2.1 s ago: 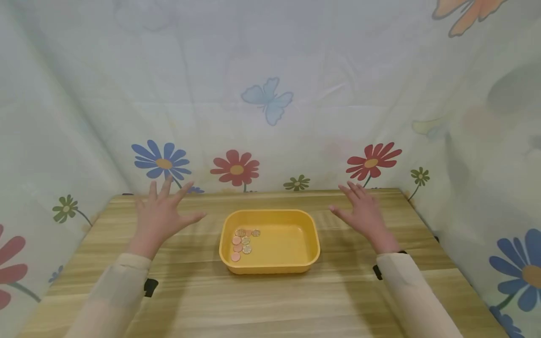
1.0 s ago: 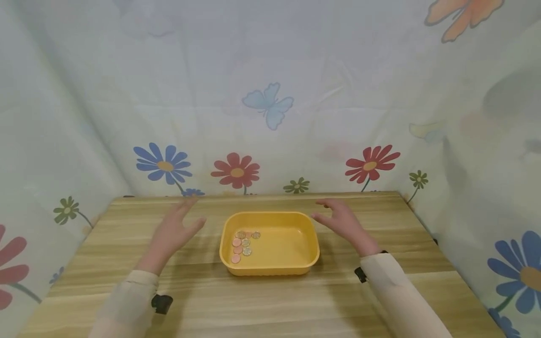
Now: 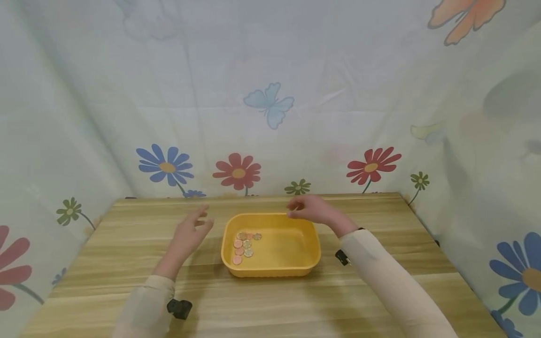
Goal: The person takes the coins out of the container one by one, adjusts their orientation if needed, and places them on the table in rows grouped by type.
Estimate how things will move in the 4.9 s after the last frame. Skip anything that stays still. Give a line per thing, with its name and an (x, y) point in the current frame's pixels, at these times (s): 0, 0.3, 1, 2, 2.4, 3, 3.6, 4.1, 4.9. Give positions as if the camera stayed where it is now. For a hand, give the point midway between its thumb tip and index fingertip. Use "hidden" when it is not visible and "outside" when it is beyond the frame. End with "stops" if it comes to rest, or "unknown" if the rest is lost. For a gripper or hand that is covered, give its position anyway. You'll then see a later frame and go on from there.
silver coin: (249, 253) (249, 253) (249, 253) (249, 253) (249, 253) (249, 253) (248, 251) (250, 252) (250, 242)
left hand: (207, 211) (212, 214) (219, 218) (223, 224) stops
right hand: (281, 210) (271, 214) (255, 222) (248, 239) (247, 243) (245, 249) (245, 249) (246, 245) (248, 235)

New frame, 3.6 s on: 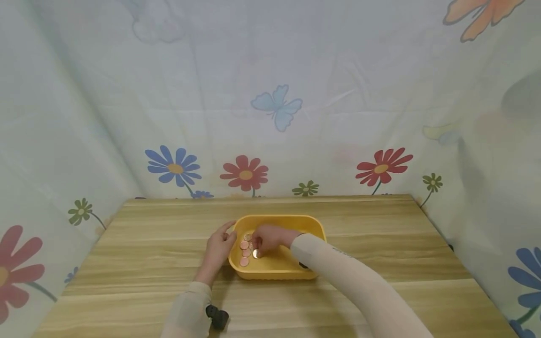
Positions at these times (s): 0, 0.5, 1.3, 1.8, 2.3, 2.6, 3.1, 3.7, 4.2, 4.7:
silver coin: (256, 253) (257, 254) (258, 244) (267, 234) (275, 229) (285, 228) (301, 226) (321, 223) (329, 223) (330, 232)
right hand: (253, 251) (254, 247) (255, 236) (264, 227) (272, 225) (281, 224) (297, 221) (316, 218) (324, 221) (326, 229)

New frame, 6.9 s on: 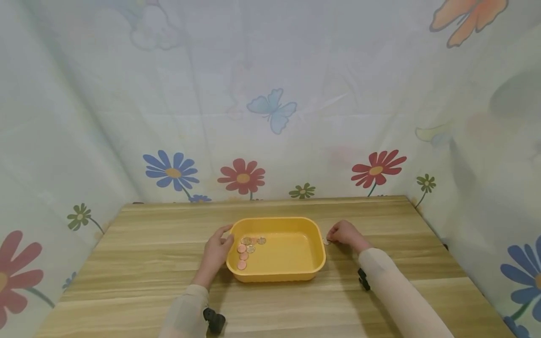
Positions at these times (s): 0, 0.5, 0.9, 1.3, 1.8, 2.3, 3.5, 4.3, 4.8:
right hand: (322, 237) (326, 226) (319, 213) (305, 209) (280, 213) (260, 226) (248, 244) (248, 246) (251, 240)

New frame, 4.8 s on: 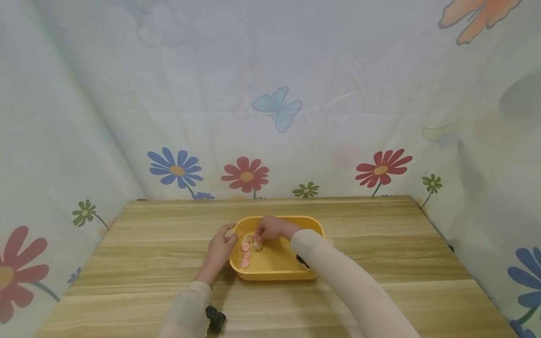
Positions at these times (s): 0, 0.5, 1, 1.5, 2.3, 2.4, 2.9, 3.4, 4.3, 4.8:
silver coin: (258, 245) (260, 239) (269, 233) (284, 227) (305, 226) (308, 226) (325, 226) (337, 234) (341, 240) (340, 240)
right hand: (254, 238) (257, 232) (266, 227) (279, 223) (302, 222) (304, 222) (321, 223) (333, 232) (337, 237) (335, 239)

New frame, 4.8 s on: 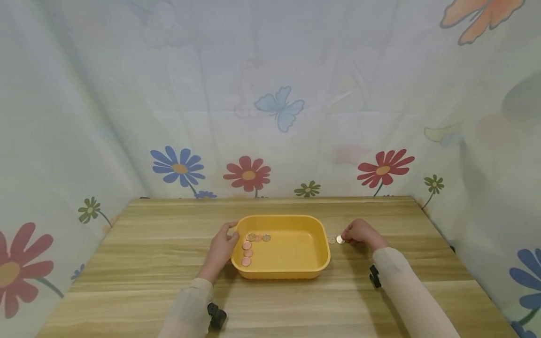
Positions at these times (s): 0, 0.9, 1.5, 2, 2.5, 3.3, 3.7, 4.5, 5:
right hand: (336, 238) (339, 237) (341, 237) (339, 224) (324, 213) (276, 223) (258, 230) (246, 238) (243, 242)

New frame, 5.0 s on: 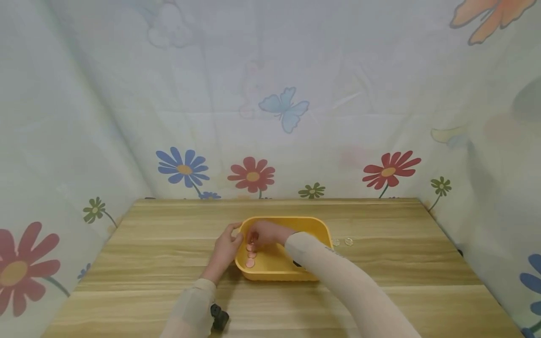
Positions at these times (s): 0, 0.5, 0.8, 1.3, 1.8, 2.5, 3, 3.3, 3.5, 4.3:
copper coin: (250, 247) (250, 247) (250, 246) (250, 246) (252, 246) (259, 235) (269, 231) (282, 231) (290, 232) (318, 241)
right hand: (247, 243) (246, 242) (246, 244) (245, 242) (248, 242) (256, 229) (267, 226) (280, 227) (287, 227) (316, 236)

